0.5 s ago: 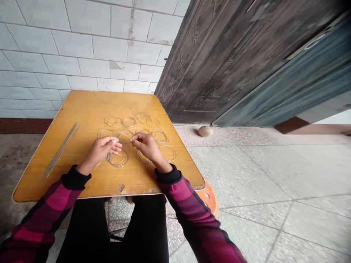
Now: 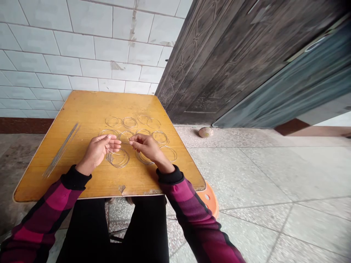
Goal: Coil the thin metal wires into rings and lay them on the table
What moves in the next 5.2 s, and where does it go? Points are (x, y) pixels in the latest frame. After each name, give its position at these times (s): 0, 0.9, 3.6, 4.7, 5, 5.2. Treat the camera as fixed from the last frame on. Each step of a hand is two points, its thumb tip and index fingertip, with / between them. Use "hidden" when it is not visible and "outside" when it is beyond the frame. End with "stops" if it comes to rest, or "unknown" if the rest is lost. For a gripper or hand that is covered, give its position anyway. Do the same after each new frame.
thin metal wire: hidden hidden hidden (124, 132) (133, 142) (135, 154)
left hand: (114, 135)/(116, 138) (117, 139)/(121, 142) (67, 146)/(63, 146) (109, 124)/(112, 124) (107, 123)/(113, 130) (114, 122)/(119, 140)
right hand: (128, 143)/(130, 143) (126, 147)/(126, 145) (135, 138)/(133, 137) (134, 152)/(130, 147) (169, 131)/(151, 140) (168, 125)/(152, 144)

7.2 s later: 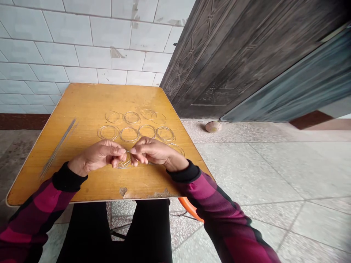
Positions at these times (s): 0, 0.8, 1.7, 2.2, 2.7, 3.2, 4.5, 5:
thin metal wire: (127, 161) (129, 167) (129, 143) (131, 145) (131, 144) (131, 141) (132, 146) (131, 146)
left hand: (127, 152)/(123, 161) (127, 164)/(126, 168) (120, 143)/(117, 139) (123, 146)/(122, 143) (123, 142)/(120, 142) (123, 143)/(121, 142) stops
right hand: (128, 151)/(142, 161) (133, 164)/(137, 171) (122, 172)/(133, 120) (124, 164)/(135, 121) (124, 163)/(134, 121) (127, 170)/(138, 116) (126, 159)/(130, 125) (126, 160)/(128, 126)

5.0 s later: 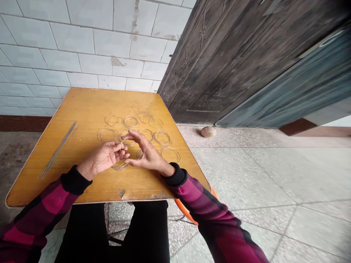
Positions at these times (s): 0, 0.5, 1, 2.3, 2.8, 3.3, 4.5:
thin metal wire: (131, 148) (130, 150) (129, 149) (126, 151) (127, 143) (127, 142) (125, 151)
left hand: (123, 146)/(122, 146) (123, 143)/(122, 144) (122, 142)/(122, 143) (120, 142)/(119, 144) (117, 138)/(122, 140) (119, 140)/(121, 141) (124, 148)/(128, 150)
right hand: (125, 161)/(128, 130) (122, 166)/(127, 131) (122, 167)/(129, 128) (130, 143)/(126, 140) (132, 138)/(132, 137) (133, 137)/(132, 135) (135, 144)/(126, 143)

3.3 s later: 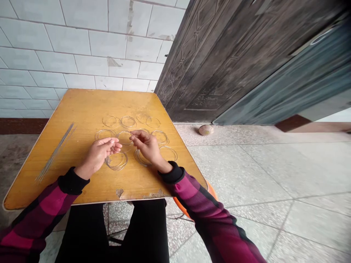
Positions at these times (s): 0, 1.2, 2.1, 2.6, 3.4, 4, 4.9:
thin metal wire: (124, 142) (123, 151) (118, 147) (116, 157) stops
left hand: (116, 140)/(118, 141) (121, 148)/(126, 150) (112, 139)/(114, 142) unknown
right hand: (130, 137)/(129, 135) (132, 144)/(123, 143) (126, 145)/(129, 150) (124, 151)/(129, 158) (128, 145)/(128, 148) stops

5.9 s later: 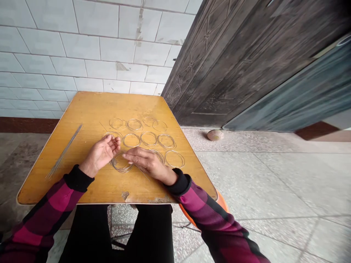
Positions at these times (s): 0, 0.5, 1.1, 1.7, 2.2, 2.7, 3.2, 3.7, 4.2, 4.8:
thin metal wire: (120, 148) (132, 151) (133, 160) (130, 168) (131, 168) (131, 174) (131, 179) (131, 175) (133, 153) (134, 152)
left hand: (113, 136)/(111, 138) (111, 132)/(115, 144) (111, 132)/(114, 149) (121, 148)/(118, 161) (128, 156)/(127, 164) (129, 163)/(128, 173) (129, 172)/(130, 178) (129, 169)/(129, 170) (124, 154)/(124, 152) (124, 153)/(124, 153)
right hand: (132, 163)/(121, 156) (153, 135)/(142, 145) (158, 131)/(152, 151) (144, 142)/(147, 164) (135, 155)/(140, 170) (132, 167)/(140, 178) (131, 173)/(132, 179) (132, 163)/(135, 167) (134, 169)/(131, 134) (129, 171)/(138, 130)

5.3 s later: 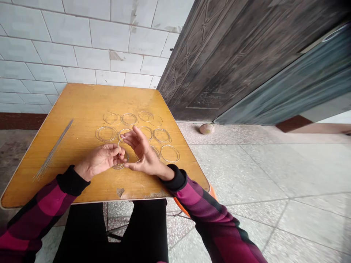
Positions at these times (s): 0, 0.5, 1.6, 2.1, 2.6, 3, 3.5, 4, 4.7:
thin metal wire: (129, 150) (128, 144) (130, 152) (127, 144) (130, 151) (129, 153) (129, 152) (127, 151) (127, 162)
left hand: (119, 150)/(118, 153) (118, 147)/(117, 147) (121, 151)/(121, 154) (115, 145)/(115, 146) (119, 150)/(119, 152) (119, 149)/(118, 151) (120, 147)/(120, 149) (119, 142)/(118, 146) (124, 151)/(123, 156)
right hand: (125, 169)/(132, 126) (125, 171)/(136, 121) (125, 171)/(134, 125) (132, 174)/(144, 119) (123, 173)/(133, 126) (122, 172)/(129, 128) (121, 170)/(128, 129) (118, 169)/(125, 129) (127, 150)/(125, 153)

